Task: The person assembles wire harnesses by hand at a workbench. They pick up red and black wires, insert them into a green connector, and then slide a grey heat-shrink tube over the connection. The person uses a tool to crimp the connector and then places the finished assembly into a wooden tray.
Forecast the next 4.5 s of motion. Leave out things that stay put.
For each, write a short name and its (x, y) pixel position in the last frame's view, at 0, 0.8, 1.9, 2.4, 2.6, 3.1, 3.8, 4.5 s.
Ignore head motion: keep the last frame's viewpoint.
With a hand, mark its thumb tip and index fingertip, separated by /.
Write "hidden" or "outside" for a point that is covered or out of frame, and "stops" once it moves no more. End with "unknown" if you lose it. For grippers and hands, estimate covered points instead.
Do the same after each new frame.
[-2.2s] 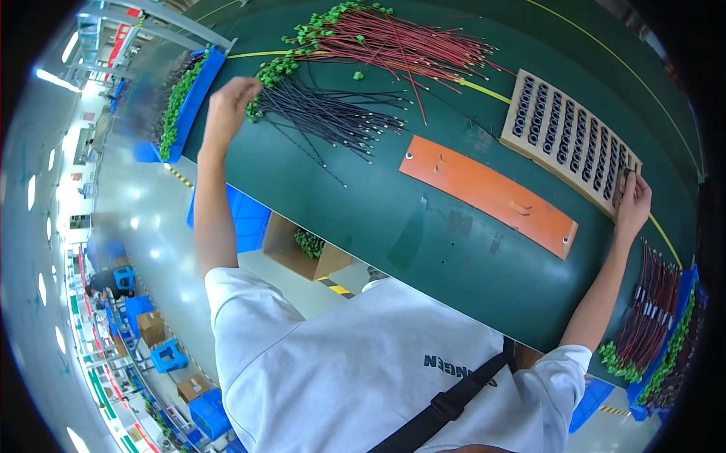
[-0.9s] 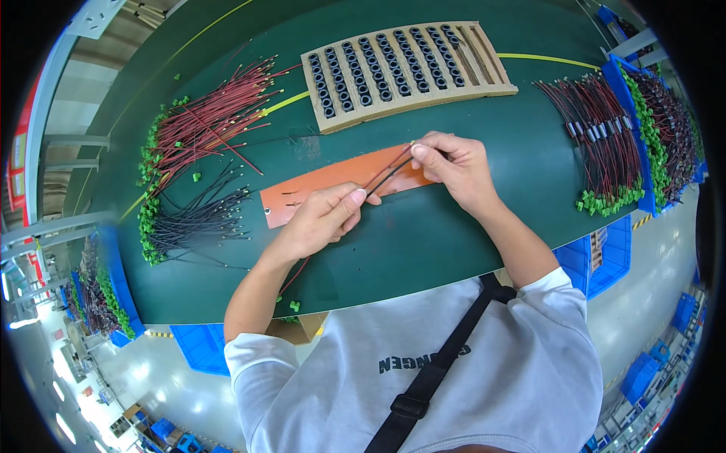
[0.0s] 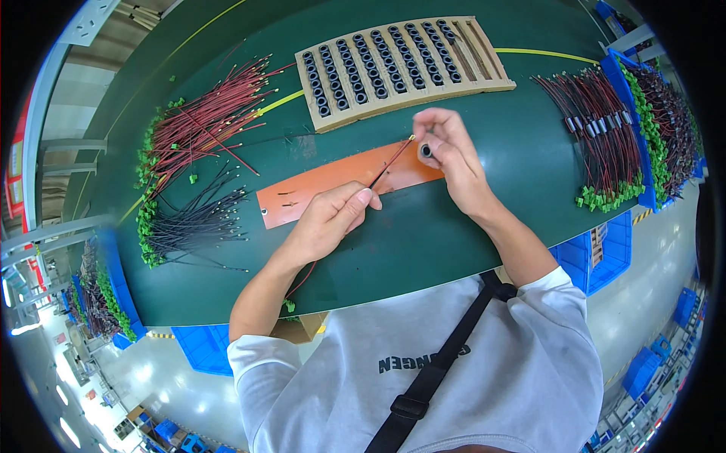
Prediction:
red and black wire pair with green connectors: (363, 195) (368, 203) (364, 162) (362, 169) stops
grey ferrite tube: (427, 151) (390, 186) (337, 177) stops
left hand: (367, 192)/(377, 210) (382, 194)/(391, 210) (282, 209)/(286, 194) (279, 211)/(276, 193) (281, 203)/(271, 180) (286, 197)/(276, 175) (287, 214)/(280, 200) (292, 208)/(284, 187)
right hand: (423, 137)/(415, 115) (396, 166)/(374, 167) (338, 170)/(328, 172) (335, 175)/(326, 172) (334, 176)/(324, 169) (334, 172)/(327, 170) (333, 173)/(326, 170) (333, 180)/(326, 170)

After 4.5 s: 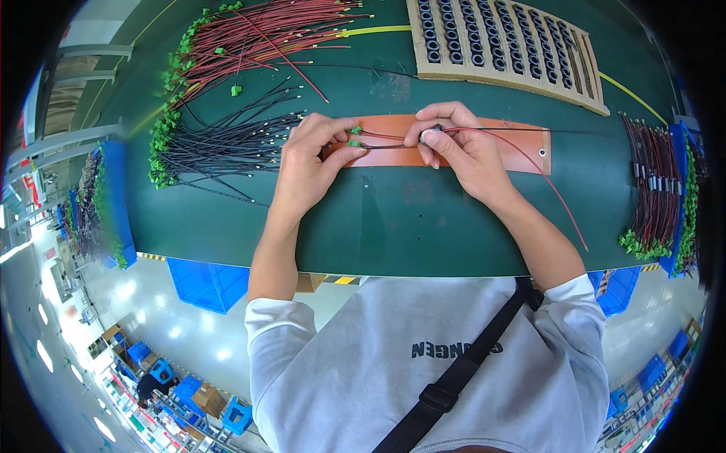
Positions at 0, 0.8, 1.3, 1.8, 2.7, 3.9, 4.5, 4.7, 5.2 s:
red and black wire pair with green connectors: (456, 129) (404, 127) (392, 119) (404, 125) (395, 120) (402, 95) (408, 102) (405, 106) (399, 107)
grey ferrite tube: (430, 134) (424, 151) hidden hidden hidden (424, 141) (425, 143) (422, 143) (417, 139)
left hand: (357, 151)/(356, 124) (326, 101)/(336, 73) (280, 106)/(286, 83) (318, 113)/(341, 81) (280, 104)/(280, 89) (409, 163)/(407, 155) (415, 161)/(412, 155) (410, 166)/(408, 159) (414, 152)/(411, 146)
right hand: (426, 135)/(418, 121) (410, 149)/(415, 154) (414, 144)/(419, 158) (414, 143)/(417, 159) (416, 136)/(418, 148) (423, 116)/(416, 137) (420, 119)/(410, 139) (417, 124)/(413, 135) (427, 130)/(416, 126)

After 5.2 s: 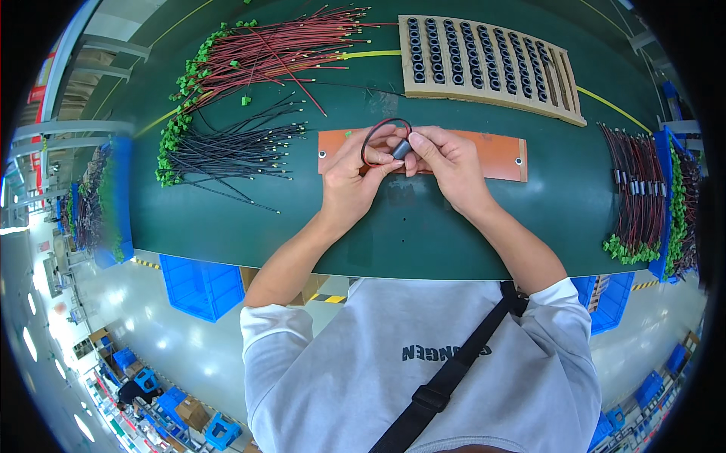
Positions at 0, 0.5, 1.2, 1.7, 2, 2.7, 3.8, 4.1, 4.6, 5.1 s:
red and black wire pair with green connectors: (387, 121) (406, 148) (451, 157) (443, 155) (441, 158) (436, 156) (434, 153) (434, 153) (433, 154) (448, 154)
grey ferrite tube: (402, 149) (411, 147) (415, 151) (418, 154) (415, 154) (423, 160) (428, 152) (427, 152) (427, 152) (448, 154)
left hand: (399, 161)/(396, 155) (406, 160)/(405, 143) (450, 152)/(447, 162) (448, 158)/(450, 160) (444, 156)/(448, 162) (437, 133)/(445, 144) (408, 155)/(421, 147) (413, 156)/(417, 151) (424, 159)/(414, 152) (443, 159)/(442, 148)
right hand: (410, 141)/(401, 139) (469, 131)/(472, 130) (488, 145)/(484, 144) (470, 149)/(467, 151) (470, 148)/(467, 152) (475, 142)/(479, 153) (480, 152)/(488, 156) (479, 153)/(487, 156) (474, 155)/(480, 158) (487, 156)/(496, 162)

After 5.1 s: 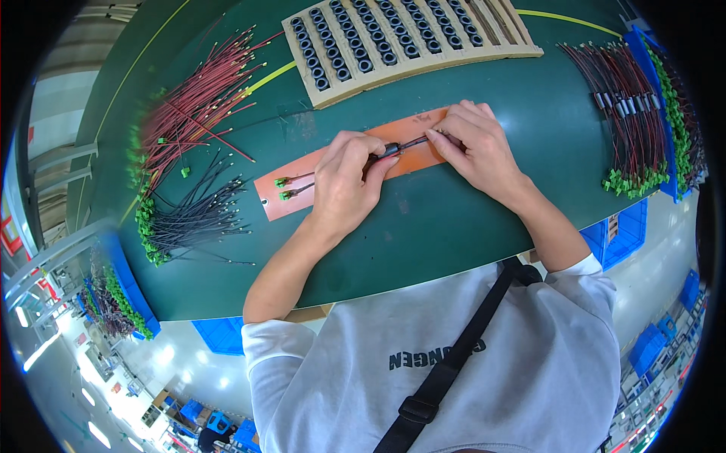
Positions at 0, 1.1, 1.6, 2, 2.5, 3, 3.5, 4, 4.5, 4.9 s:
red and black wire pair with green connectors: (388, 151) (418, 144) (422, 137) (398, 148) (395, 146) (396, 148) (395, 145) (389, 151) (390, 149) (312, 148)
grey ferrite tube: (388, 151) hidden hidden (385, 154) (387, 148) (388, 151) (383, 150) (377, 155) (377, 153) (317, 155)
left hand: (387, 156)/(378, 148) (438, 139)/(436, 145) (450, 130)/(441, 141) (424, 118)/(424, 114) (384, 152)/(390, 135) (384, 157)/(393, 135) (386, 160)/(392, 137) (384, 166)/(389, 142) (382, 160)/(385, 139) (327, 163)/(325, 128)
right hand: (434, 136)/(446, 137) (458, 126)/(467, 136) (455, 115)/(460, 121) (451, 115)/(473, 132) (451, 115)/(472, 130) (450, 112)/(466, 125) (449, 112)/(460, 121) (449, 110)/(441, 115) (451, 102)/(446, 112) (376, 198)/(353, 134)

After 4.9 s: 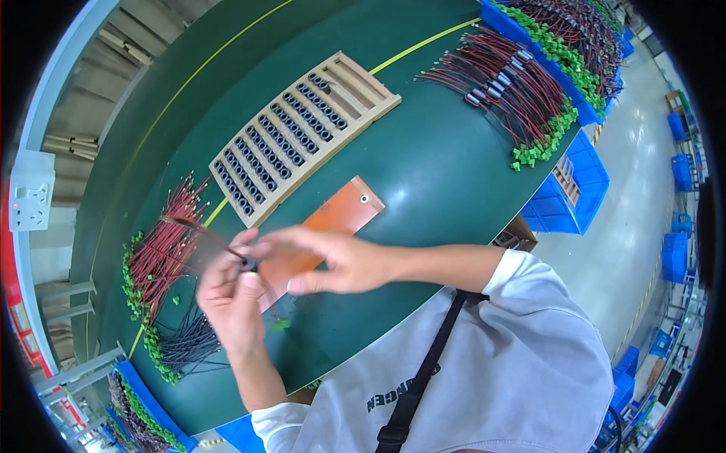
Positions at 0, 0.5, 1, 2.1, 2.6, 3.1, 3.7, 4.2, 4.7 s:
red and black wire pair with green connectors: (244, 262) (528, 50) (508, 83) hidden hidden hidden hidden hidden hidden
grey ferrite tube: (248, 265) (525, 46) (509, 81) hidden hidden hidden hidden hidden hidden
red and black wire pair with green connectors: hidden hidden hidden (153, 239) (135, 348) (177, 327) (196, 355) (126, 369) (229, 256)
grey ferrite tube: hidden hidden hidden (331, 81) (331, 81) (331, 81) (331, 81) (340, 78) (285, 244)
left hand: (256, 269)/(248, 246) (330, 266)/(324, 254) (333, 262)/(332, 254) (159, 239)/(152, 231) (135, 347)/(131, 337) (180, 324)/(176, 319) (200, 360)/(200, 352) (122, 373)/(115, 362) (228, 264)/(251, 277)
right hand: (293, 281)/(266, 243) (525, 51)/(523, 44) (494, 65)/(493, 58) (335, 78)/(343, 71) (338, 73)/(346, 65) (340, 66)/(348, 60) (341, 68)/(350, 62) (349, 57)/(352, 54) (302, 206)/(291, 205)

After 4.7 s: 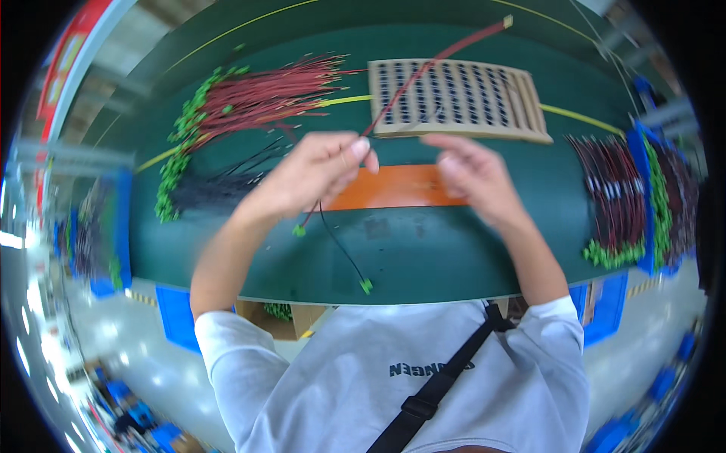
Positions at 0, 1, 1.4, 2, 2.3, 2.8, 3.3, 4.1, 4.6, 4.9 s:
red and black wire pair with green connectors: (365, 137) (421, 195) (416, 193) (417, 194) (417, 197) (407, 195) (424, 184) (416, 171) stops
grey ferrite tube: (454, 165) (466, 184) (466, 178) (471, 160) (453, 170) (504, 141) (394, 187) (380, 169) stops
left hand: (363, 142)/(366, 170) (421, 193)/(425, 205) (419, 190)/(422, 207) (420, 195)/(422, 205) (424, 197)/(429, 207) (399, 196)/(405, 202) (381, 207)/(385, 206) (322, 183)/(328, 176) (324, 184)/(322, 175) (329, 208)/(327, 189)
right hand: (451, 151)/(434, 144) (437, 180)/(442, 148) (441, 177)/(445, 143) (470, 158)/(467, 145) (446, 179)/(466, 134) (522, 141)/(498, 137) (410, 182)/(389, 184) (409, 163)/(388, 167) (402, 167)/(384, 170) (403, 166)/(384, 170)

